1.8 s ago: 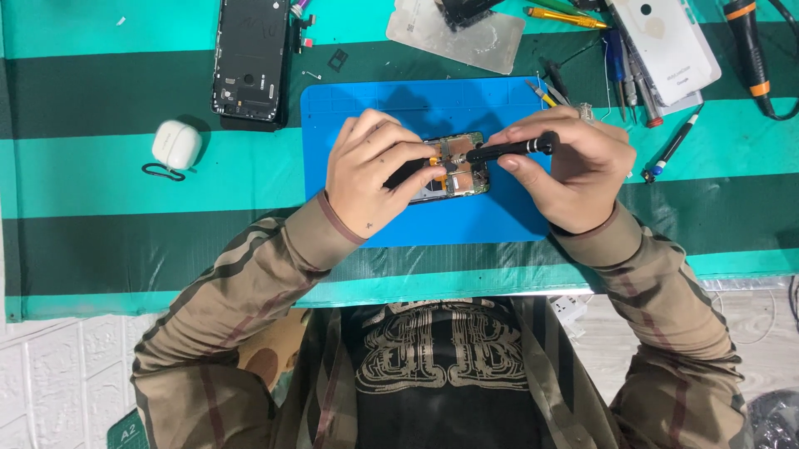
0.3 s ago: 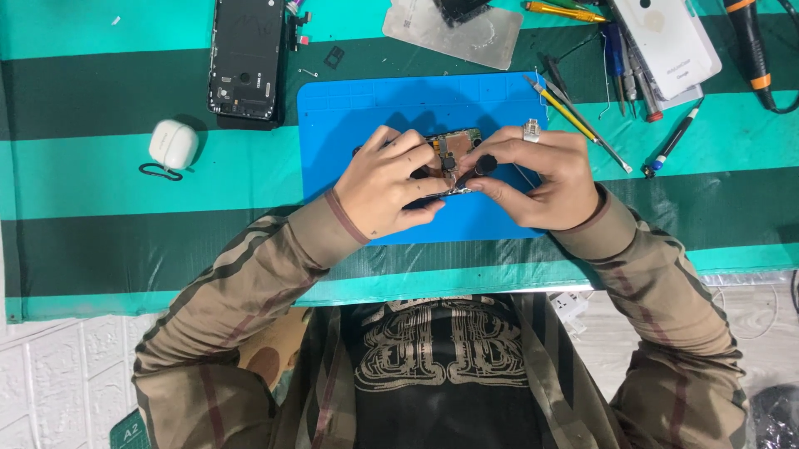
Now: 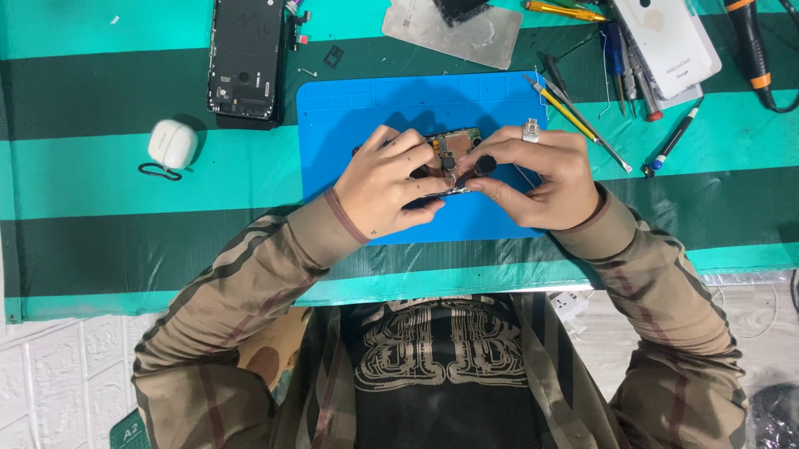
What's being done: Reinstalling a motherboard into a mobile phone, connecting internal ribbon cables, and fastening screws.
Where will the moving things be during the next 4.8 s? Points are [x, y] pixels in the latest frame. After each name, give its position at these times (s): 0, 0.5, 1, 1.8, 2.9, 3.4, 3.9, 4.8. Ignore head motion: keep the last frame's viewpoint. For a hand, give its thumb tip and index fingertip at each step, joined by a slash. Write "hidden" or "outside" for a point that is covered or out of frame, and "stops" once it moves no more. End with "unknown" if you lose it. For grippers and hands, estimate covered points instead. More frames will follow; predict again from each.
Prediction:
black precision screwdriver: [477, 170] [479, 174] [479, 174] [474, 172] [466, 182] [460, 182] hidden hidden
right hand: [465, 180]/[464, 169] [467, 179]/[465, 173] [468, 182]/[468, 176] [459, 181]/[467, 134] [461, 198]/[469, 189] [459, 190]/[454, 184] [458, 186]/[452, 182] [454, 195]/[461, 193]

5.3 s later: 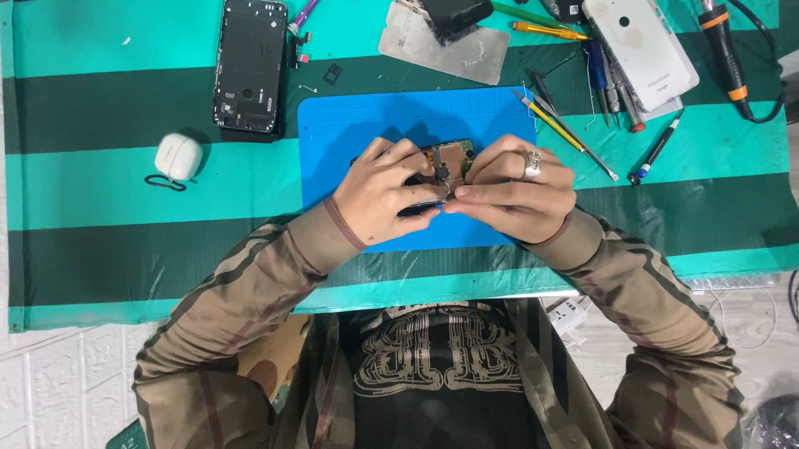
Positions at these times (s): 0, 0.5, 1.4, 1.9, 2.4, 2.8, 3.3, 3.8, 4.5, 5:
black precision screwdriver: hidden hidden hidden hidden [499, 140] [496, 101] [494, 101] [492, 135] [488, 146] [480, 169]
left hand: [440, 204]/[433, 200] [439, 201]/[435, 198] [439, 202]/[432, 198] [438, 200]/[433, 196] [439, 204]/[440, 198] [439, 205]/[440, 198] [443, 204]/[441, 197] [428, 164]/[420, 160] [428, 164]/[421, 172] [431, 169]/[422, 180]
right hand: [448, 203]/[459, 199] [446, 199]/[458, 191] [444, 203]/[445, 195] [447, 196]/[452, 186] [499, 139]/[517, 98] [504, 95]/[524, 78] [501, 94]/[522, 77] [509, 124]/[532, 105] [500, 138]/[525, 118] [476, 172]/[510, 163]

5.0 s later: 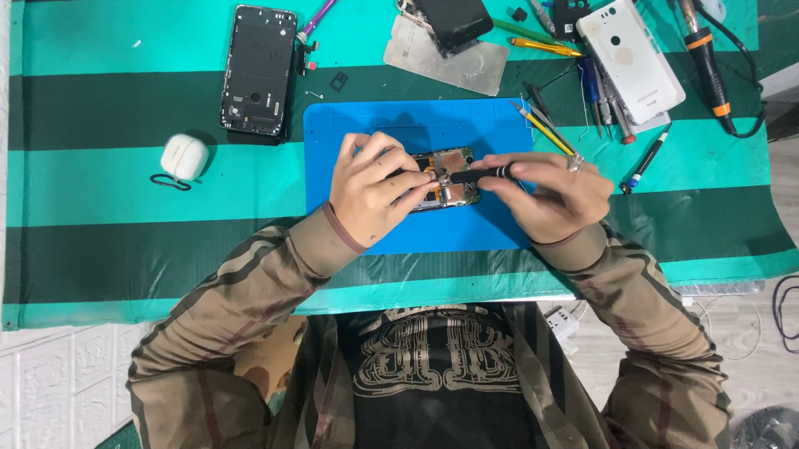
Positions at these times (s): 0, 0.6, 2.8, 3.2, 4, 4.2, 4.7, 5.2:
black precision screwdriver: [482, 173] [471, 187] [510, 145] [509, 146] [515, 141] [515, 143] [509, 154] [479, 164]
left hand: [434, 173]/[425, 184] [434, 174]/[426, 188] outside/[515, 432] [471, 447]/[520, 433] [454, 193]/[451, 172] [456, 182]/[452, 183] [457, 189]/[451, 178] [447, 202]/[438, 186]
right hand: [478, 176]/[511, 167] [466, 196]/[493, 186] [492, 158]/[532, 129] [495, 154]/[534, 118] [511, 148]/[557, 107] [511, 151]/[555, 109] [494, 162]/[542, 124] [470, 172]/[494, 149]

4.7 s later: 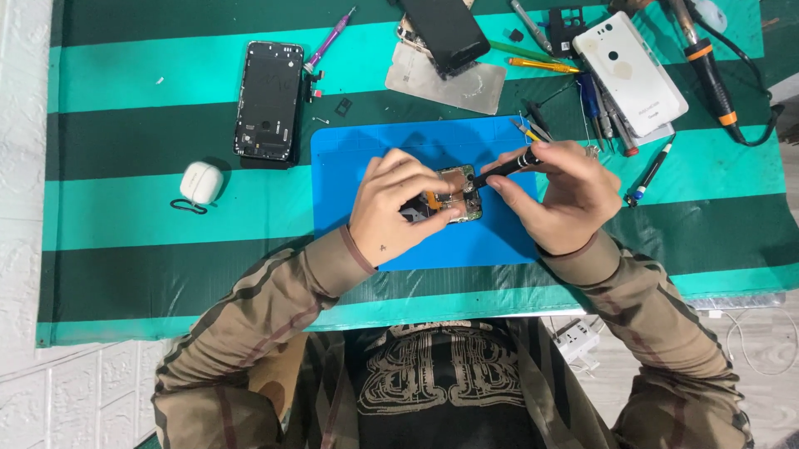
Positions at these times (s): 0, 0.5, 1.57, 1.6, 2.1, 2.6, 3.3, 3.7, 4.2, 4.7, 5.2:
black precision screwdriver: [503, 170] [474, 180] [460, 193] [460, 193] [456, 194] [453, 195] [450, 189] [451, 185] [447, 191] [442, 190] [440, 189]
left hand: [456, 204]/[449, 193] [447, 216]/[438, 201] [441, 211]/[438, 200] [440, 211]/[438, 200] [438, 212]/[439, 200] [434, 199]/[438, 201] stops
right hand: [490, 177]/[533, 141] [467, 187]/[488, 165] [456, 198]/[469, 188] [456, 198]/[468, 188] [455, 198]/[465, 190] [455, 197]/[463, 188] [449, 192]/[451, 179] [449, 185]/[453, 171] [443, 196]/[442, 184] [441, 193]/[440, 181] [437, 191]/[438, 180]

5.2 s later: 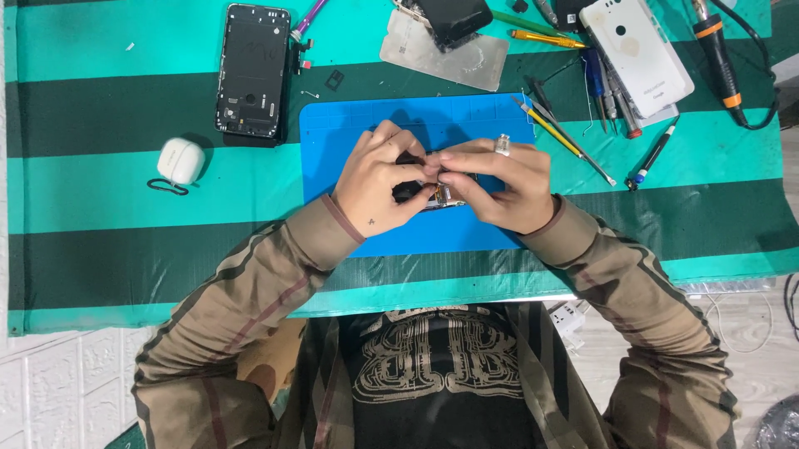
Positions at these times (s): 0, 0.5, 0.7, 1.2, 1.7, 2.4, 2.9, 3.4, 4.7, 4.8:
black precision screwdriver: [441, 171] [448, 169] [444, 169] [445, 173] [452, 168] [446, 172] [444, 170] [515, 113] [502, 123] [502, 123]
opened phone with exposed motherboard: [423, 181] [422, 180] [421, 180] [420, 181] [421, 181] [421, 181] [421, 181] [424, 180] [347, 99] [347, 90]
left hand: [428, 184]/[432, 186] [430, 183]/[430, 188] [429, 184]/[430, 188] [429, 184]/[430, 187] [429, 184]/[431, 187] [428, 184]/[430, 187] [429, 185]/[428, 186] [443, 206]/[440, 174] [334, 79]/[323, 64] [317, 73]/[320, 65]
right hand: [437, 173]/[439, 161] [440, 175]/[448, 159] [442, 172]/[442, 155] [441, 177]/[445, 162] [443, 176]/[453, 155] [439, 180]/[447, 164] [438, 177]/[440, 160] [507, 122]/[538, 77] [532, 91]/[530, 87] [530, 92]/[524, 88]

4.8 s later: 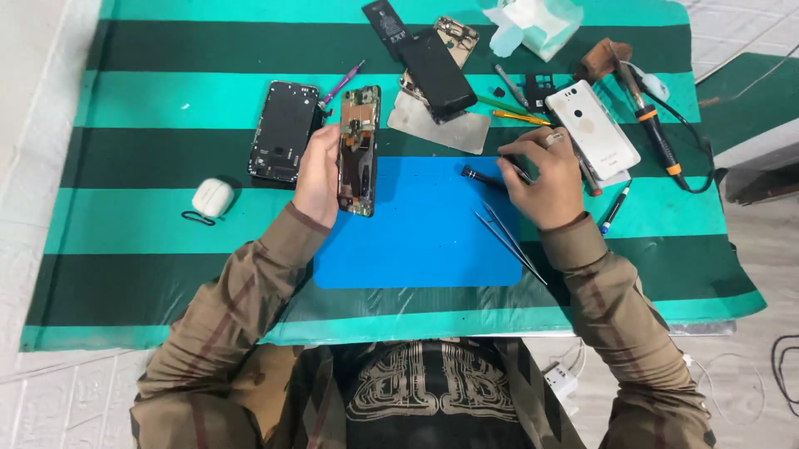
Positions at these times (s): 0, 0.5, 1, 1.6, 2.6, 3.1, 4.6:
opened phone with exposed motherboard: [358, 151] [396, 179] [401, 207] [397, 212] [407, 207] [409, 199] [589, 103]
left hand: [336, 137]/[338, 131] [397, 161]/[388, 154] [420, 191]/[387, 162] [411, 200]/[391, 176] [379, 185]/[390, 164] [381, 183]/[386, 161] [300, 147]/[257, 105]
right hand: [504, 154]/[499, 151] [489, 156]/[485, 151] [475, 161]/[470, 154] [457, 119]/[464, 95] [446, 118]/[468, 93] [443, 118]/[460, 93] [614, 114]/[597, 79]

